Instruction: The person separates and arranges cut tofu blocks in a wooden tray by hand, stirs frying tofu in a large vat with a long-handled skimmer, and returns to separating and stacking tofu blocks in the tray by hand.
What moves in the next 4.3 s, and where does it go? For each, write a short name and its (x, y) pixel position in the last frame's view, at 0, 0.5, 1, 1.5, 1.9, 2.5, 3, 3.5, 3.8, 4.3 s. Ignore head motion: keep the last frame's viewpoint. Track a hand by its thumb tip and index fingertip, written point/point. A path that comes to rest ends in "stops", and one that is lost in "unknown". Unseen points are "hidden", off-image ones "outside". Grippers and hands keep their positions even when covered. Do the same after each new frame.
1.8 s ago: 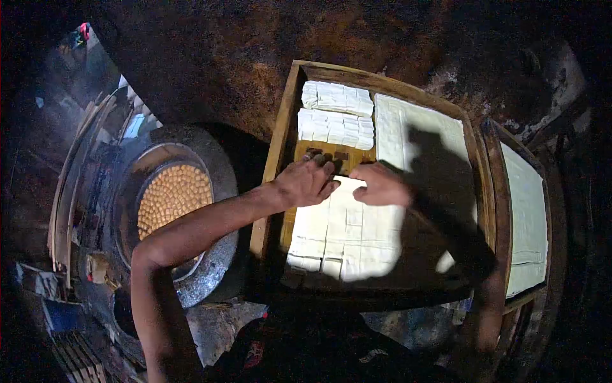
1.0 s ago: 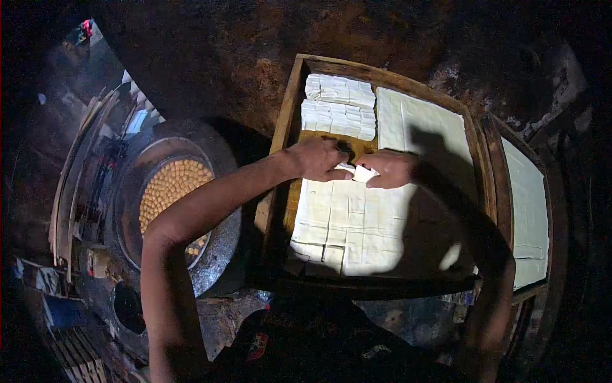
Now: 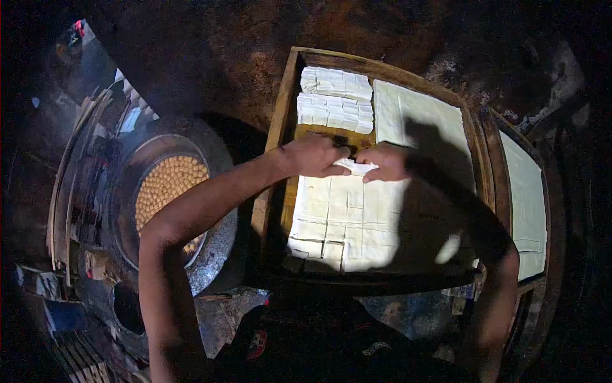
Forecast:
bunch of white tofu blocks: (348, 168) (347, 163) (346, 180) (342, 181) (343, 183) (336, 181) (342, 179) (346, 184) stops
left hand: (348, 173)/(342, 155) (351, 157)/(333, 155) (348, 174)/(334, 164) (336, 194)/(346, 162) (334, 188)/(339, 166) (326, 188)/(320, 172) (351, 184)/(338, 168) (347, 193)/(339, 173) (347, 191)/(337, 174) (357, 186)/(341, 174)
right hand: (365, 181)/(358, 164) (367, 167)/(372, 165) (367, 188)/(362, 173) (360, 209)/(354, 169) (359, 193)/(355, 169) (346, 187)/(348, 178) (352, 189)/(349, 170) (356, 195)/(357, 182) (353, 201)/(351, 177) (352, 195)/(358, 172)

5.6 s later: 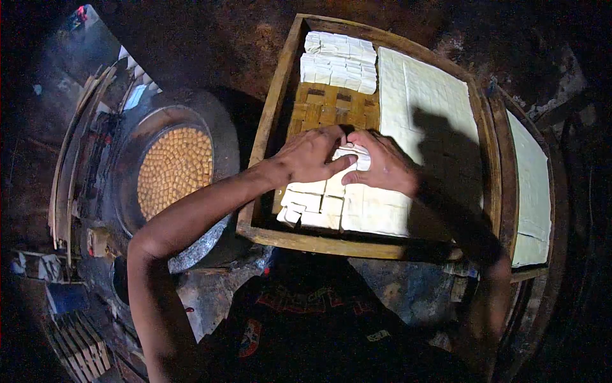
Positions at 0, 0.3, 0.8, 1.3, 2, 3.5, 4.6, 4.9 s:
bunch of white tofu blocks: (344, 157) (345, 165) (351, 149) (340, 175) (343, 188) (342, 116) (350, 118) (332, 112)
left hand: (352, 159)/(338, 141) (349, 174)/(338, 147) (361, 141)/(340, 142) (347, 179)/(335, 151) (347, 205)/(335, 168) (336, 118)/(336, 83) (353, 124)/(353, 89) (313, 117)/(319, 74)
right hand: (345, 183)/(350, 140) (347, 189)/(354, 145) (353, 159)/(358, 134) (343, 190)/(350, 160) (346, 214)/(352, 164) (347, 123)/(352, 80) (359, 116)/(369, 83) (340, 129)/(342, 77)

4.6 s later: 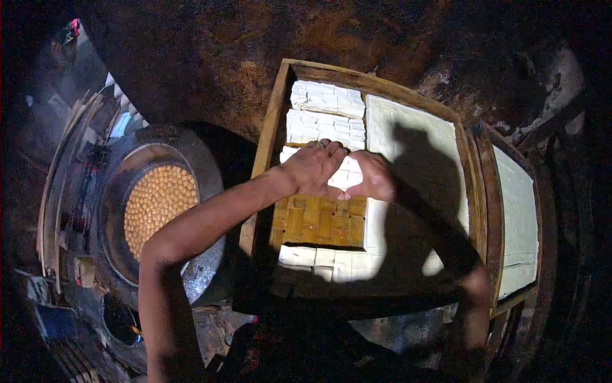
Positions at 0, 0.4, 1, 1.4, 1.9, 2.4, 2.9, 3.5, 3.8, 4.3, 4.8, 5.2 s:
bunch of white tofu blocks: (337, 172) (319, 170) (310, 167) (316, 167) (331, 163) (323, 167) hidden hidden hidden hidden hidden hidden
long-handled wire skimmer: (136, 330) (136, 330) (136, 330) (136, 330) (136, 330) (136, 330) (136, 330) (126, 331) (124, 238) (151, 226) (165, 203) (164, 225)
left hand: (341, 194)/(341, 153) (301, 188)/(306, 138) (289, 178)/(294, 141) (283, 181)/(287, 154) (293, 188)/(287, 136) outside/(221, 377) outside outside outside stops
right hand: (347, 180)/(357, 141) (329, 202)/(331, 146) (303, 193)/(311, 144) (298, 185)/(303, 149) (317, 208)/(326, 148) (348, 324)/(348, 310) (187, 335)/(183, 327) (154, 353)/(158, 353) (156, 277)/(157, 274) (171, 249)/(173, 246) (185, 231)/(183, 225) (183, 245)/(183, 240)

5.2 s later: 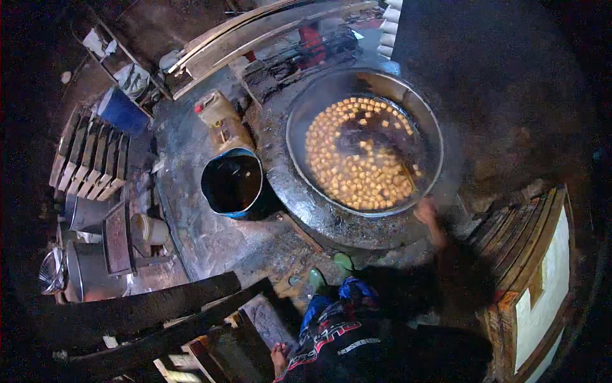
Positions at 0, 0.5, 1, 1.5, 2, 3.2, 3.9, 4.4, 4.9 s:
long-handled wire skimmer: (405, 170) (422, 154) (396, 174) (376, 175) (414, 163) (410, 125) (416, 145) (400, 169) (436, 151)
left hand: (278, 343)/(280, 343) (269, 330)/(270, 327) (291, 351)/(297, 352) (283, 344)/(288, 344) (280, 344)/(282, 342) (278, 349)/(278, 345) (285, 347)/(285, 347) (290, 347)/(293, 347) (282, 341)/(282, 338)
right hand: (417, 205)/(419, 201) (435, 200)/(438, 198) (406, 210)/(408, 215) (402, 244)/(405, 239) (391, 184)/(392, 188) (408, 151)/(410, 151) (426, 180)/(429, 173) (423, 207)/(427, 207) (444, 182)/(447, 182)

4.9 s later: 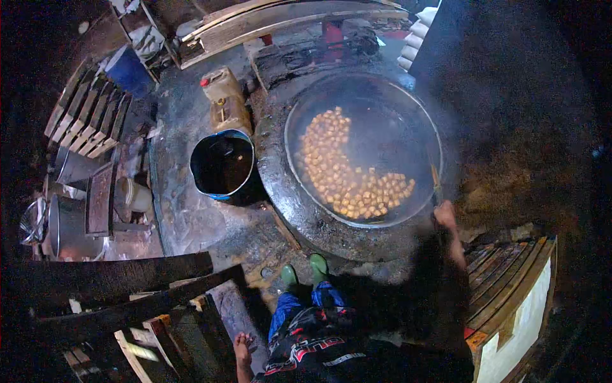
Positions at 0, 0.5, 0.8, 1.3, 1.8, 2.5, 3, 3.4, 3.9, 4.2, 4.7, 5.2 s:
long-handled wire skimmer: (434, 174) (402, 198) (366, 196) (361, 156) (385, 155) (412, 199) (341, 190) (357, 167) (377, 149) (376, 164) (347, 179) (378, 191)
left hand: (243, 334)/(244, 332) (256, 351)/(258, 349) (255, 349)/(258, 348) (245, 357)/(252, 353) (251, 346)/(254, 347) (262, 349)/(265, 351) (245, 344)/(245, 342) (245, 358)/(245, 355) (251, 356)/(254, 354) (251, 343)/(252, 341) (247, 336)/(249, 334) (253, 343)/(255, 341)
right hand: (436, 207)/(439, 208) (413, 235)/(414, 238) (372, 226)/(371, 231) (354, 186)/(354, 191) (403, 198)/(408, 189) (424, 233)/(429, 235) (342, 217)/(343, 220) (346, 195)/(345, 201) (383, 183)/(388, 176) (393, 216)/(399, 199) (351, 213)/(348, 214) (377, 220)/(371, 222)

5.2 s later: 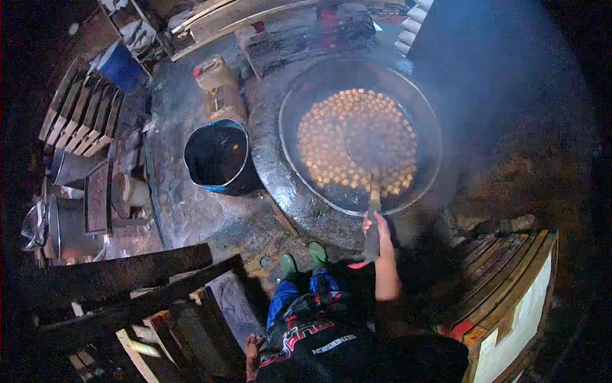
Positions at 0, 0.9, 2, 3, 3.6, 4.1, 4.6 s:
long-handled wire skimmer: (375, 179) (352, 174) (331, 151) (353, 188) (336, 177) (370, 152) (358, 178)
left hand: (253, 335)/(255, 333) (252, 337)/(254, 335) (246, 335)/(248, 333) (248, 332)/(248, 329) (249, 335)/(249, 333) stops
right hand: (375, 209)/(369, 212) (349, 188)/(346, 194) (333, 176)/(330, 183) (358, 222)/(351, 226) (337, 222)/(333, 228) (364, 177)/(359, 183) (353, 213)/(347, 219)

